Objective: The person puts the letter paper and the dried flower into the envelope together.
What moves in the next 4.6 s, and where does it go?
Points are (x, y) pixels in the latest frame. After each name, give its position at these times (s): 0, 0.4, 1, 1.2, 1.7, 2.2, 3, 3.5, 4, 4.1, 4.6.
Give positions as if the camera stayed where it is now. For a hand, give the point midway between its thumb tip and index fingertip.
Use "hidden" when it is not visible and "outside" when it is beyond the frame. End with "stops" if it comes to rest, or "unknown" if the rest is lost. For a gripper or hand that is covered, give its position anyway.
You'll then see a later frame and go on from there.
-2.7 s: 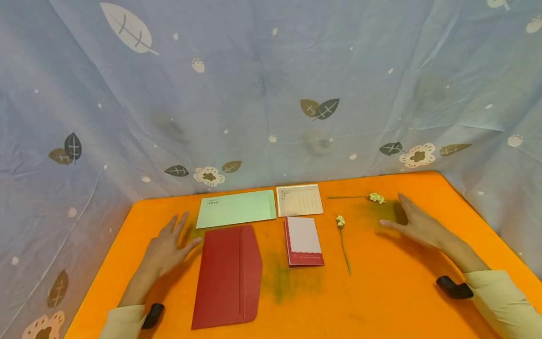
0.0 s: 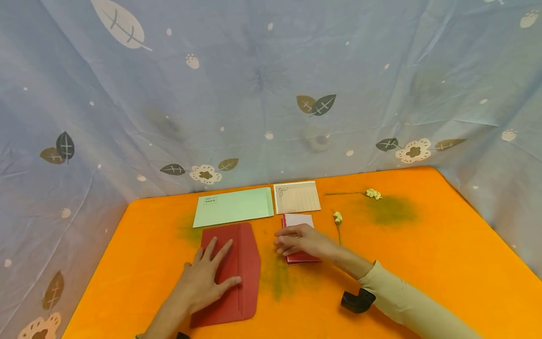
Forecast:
left hand: (238, 260) (241, 264) (246, 264) (249, 265) (249, 258) (247, 258) (254, 269) stops
right hand: (279, 239) (258, 249) (245, 257) (242, 259) (241, 249) (244, 253) (250, 267) (267, 249) (303, 228) stops

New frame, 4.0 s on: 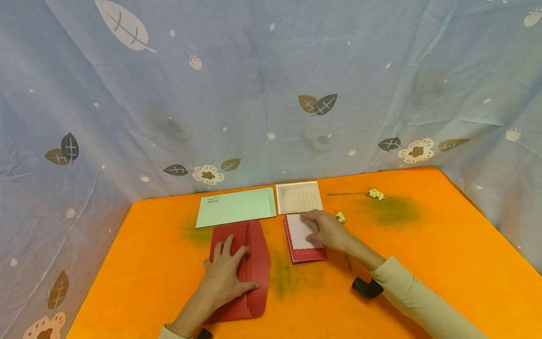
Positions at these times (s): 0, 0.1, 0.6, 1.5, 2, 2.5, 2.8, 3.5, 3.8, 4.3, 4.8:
red and white folded letter paper: (305, 237) (305, 239) (304, 240) (302, 240) (294, 238) (276, 247) (270, 250) (264, 252) (264, 252) (259, 253) (256, 254)
right hand: (305, 228) (307, 228) (309, 228) (314, 230) (307, 231) (289, 241) (283, 247) (286, 238) (286, 236) (279, 239) (272, 242)

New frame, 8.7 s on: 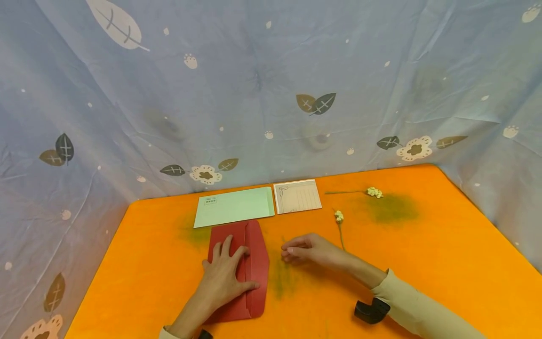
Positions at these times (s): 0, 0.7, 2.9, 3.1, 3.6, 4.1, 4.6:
yellow dried flower: (341, 236) (342, 236) hidden hidden (282, 235) (256, 242) (249, 248)
right hand: (287, 251) (334, 233) unknown

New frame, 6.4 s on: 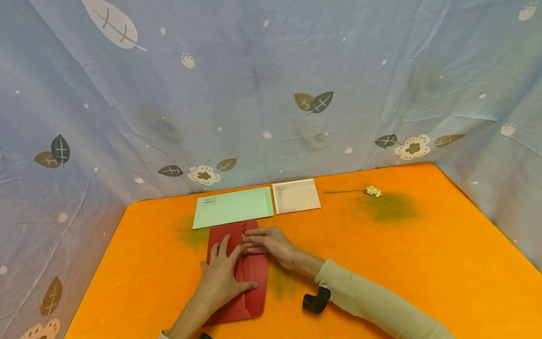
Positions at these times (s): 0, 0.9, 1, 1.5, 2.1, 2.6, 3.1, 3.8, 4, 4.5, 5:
left hand: (253, 268) (253, 268) (253, 268) (253, 267) (255, 268) (253, 234) (260, 205) (267, 205) stops
right hand: (248, 237) (248, 236) (247, 235) (245, 233) (253, 235) (279, 203) (275, 204) (270, 208) (269, 209) (286, 194) (320, 182)

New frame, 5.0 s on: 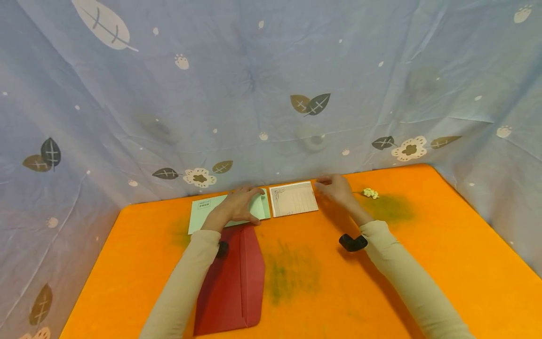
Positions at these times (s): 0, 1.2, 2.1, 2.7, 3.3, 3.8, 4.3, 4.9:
cream lined letter paper: (294, 199) (290, 197) (288, 195) (285, 200) (280, 201) stops
right hand: (317, 184) (310, 192) (309, 190) (307, 195) (305, 190) unknown

